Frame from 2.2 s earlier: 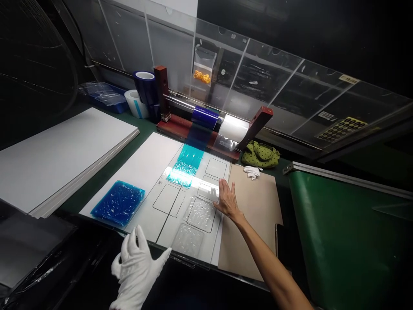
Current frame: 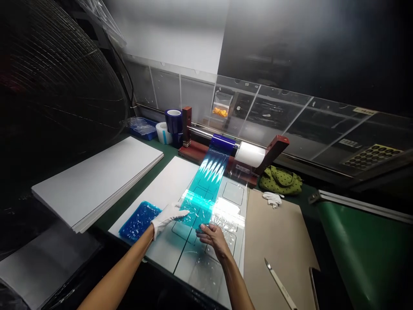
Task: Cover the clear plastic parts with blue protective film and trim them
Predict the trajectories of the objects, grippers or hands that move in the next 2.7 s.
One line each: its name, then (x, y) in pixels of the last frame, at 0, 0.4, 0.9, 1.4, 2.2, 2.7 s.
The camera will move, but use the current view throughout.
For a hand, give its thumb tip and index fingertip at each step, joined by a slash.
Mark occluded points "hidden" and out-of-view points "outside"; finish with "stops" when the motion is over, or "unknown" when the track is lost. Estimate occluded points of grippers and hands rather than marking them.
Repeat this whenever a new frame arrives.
craft knife: (280, 283) (280, 283) (280, 283) (279, 281) (220, 254) (232, 265)
blue protective film strip: (206, 185) (196, 213) (196, 208) (196, 204) stops
clear plastic part with blue film: (196, 212) (167, 267) (161, 265) (173, 260) stops
left hand: (187, 205)/(185, 204) (153, 270)/(155, 272) (155, 265)/(152, 267) (141, 281)/(137, 276) (185, 265)/(197, 253) (191, 284)/(197, 260)
right hand: (204, 224)/(202, 228) (171, 294)/(171, 304) outside (280, 281)/(280, 278) (213, 251)/(210, 255) (227, 261)/(224, 266)

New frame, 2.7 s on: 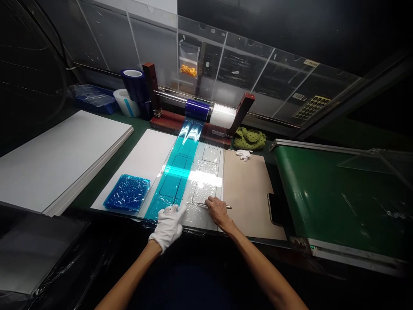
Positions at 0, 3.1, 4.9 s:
craft knife: (214, 206) (242, 190) (226, 211)
filmed clear plastic part: (197, 218) hidden (173, 185)
right hand: (209, 203)/(208, 207) (232, 186)/(232, 191) (225, 207)/(223, 209)

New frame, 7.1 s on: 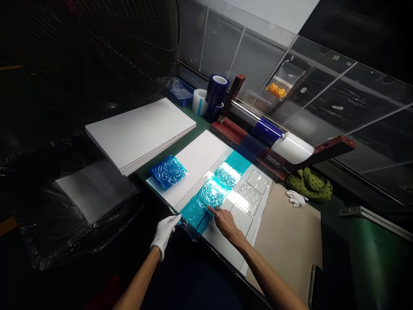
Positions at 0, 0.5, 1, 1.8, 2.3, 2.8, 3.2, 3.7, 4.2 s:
craft knife: (217, 216) (242, 235) (242, 226) (223, 181) (240, 202) (228, 220) (231, 220) (236, 220) (260, 228)
clear plastic part with blue film: (194, 214) (195, 215) (167, 171) (168, 170) (168, 170) (168, 170) (168, 170) hidden hidden
filmed clear plastic part: (211, 195) (211, 195) (211, 195) (211, 195) (211, 195) (211, 195) (210, 195) (168, 170) (168, 171)
left hand: (181, 215)/(181, 219) (182, 217)/(179, 217) (158, 167)/(155, 167) (206, 194)/(207, 185) (205, 192)/(203, 184) (204, 204)/(203, 211) (209, 198)/(205, 201) (166, 176)/(161, 178) (188, 187)/(184, 184)
right hand: (216, 212)/(207, 206) (243, 235)/(234, 223) (244, 229)/(237, 215) (223, 180)/(215, 175) (241, 200)/(231, 193) (229, 223)/(223, 213) (230, 223)/(225, 214) (235, 219)/(232, 217) (260, 228)/(257, 229)

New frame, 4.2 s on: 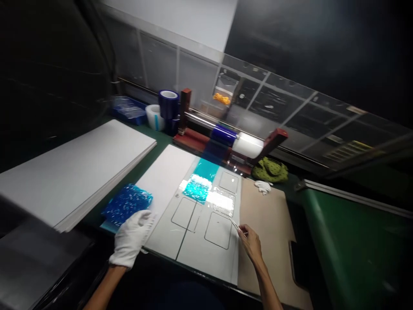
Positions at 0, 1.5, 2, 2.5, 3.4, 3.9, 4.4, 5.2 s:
craft knife: (240, 231) (263, 243) stops
clear plastic panel: hidden outside (395, 287) (373, 132) hidden hidden hidden hidden
right hand: (240, 230)/(238, 231) outside/(387, 295) outside unknown

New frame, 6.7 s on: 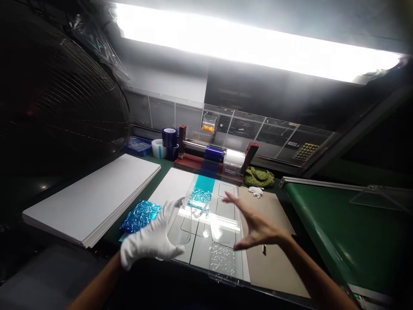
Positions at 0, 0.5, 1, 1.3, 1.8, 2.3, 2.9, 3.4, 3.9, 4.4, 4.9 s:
craft knife: (264, 248) (264, 248) (264, 248) (264, 248) (274, 240) (272, 284) outside outside (281, 265) (269, 253) (269, 253)
clear plastic panel: (181, 224) (197, 222) (196, 233) (204, 235) (221, 239) (249, 272) (277, 304) (298, 308) (230, 249) (239, 248) (226, 231)
clear plastic panel: (224, 224) (242, 225) (257, 202) (254, 204) stops
curved clear plastic sprue: (201, 211) (216, 225) (236, 205) (242, 199) stops
left hand: (187, 246)/(188, 197) (195, 243)/(201, 204) (208, 228)/(202, 224) unknown
right hand: (232, 248)/(227, 191) (250, 255)/(243, 202) (253, 213)/(260, 193) (254, 214)/(259, 198) (270, 223)/(265, 228) outside/(267, 274) outside/(277, 305) outside (276, 255)/(272, 244) (234, 268)/(241, 221) (229, 242)/(231, 215)

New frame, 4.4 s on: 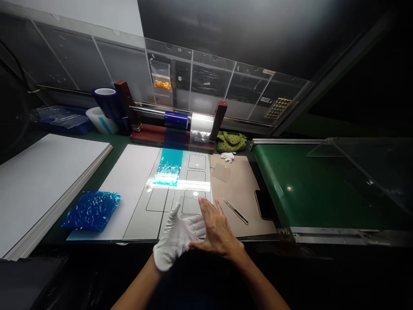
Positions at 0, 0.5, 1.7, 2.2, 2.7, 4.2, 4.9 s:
clear plastic panel: (196, 226) (193, 202) stops
clear plastic panel: (221, 173) (221, 173) (222, 168) (206, 213) (201, 218) hidden hidden
curved clear plastic sprue: (213, 168) (213, 168) (214, 164) (226, 202) (223, 202) hidden hidden
left hand: (180, 202)/(211, 212) (131, 239)/(157, 235) (153, 237)/(163, 222) unknown
right hand: (190, 244)/(198, 198) (196, 211)/(197, 187) (219, 161)/(216, 164) (247, 191)/(234, 192) (227, 198)/(218, 202) (347, 266)/(360, 281) (230, 204)/(229, 202)

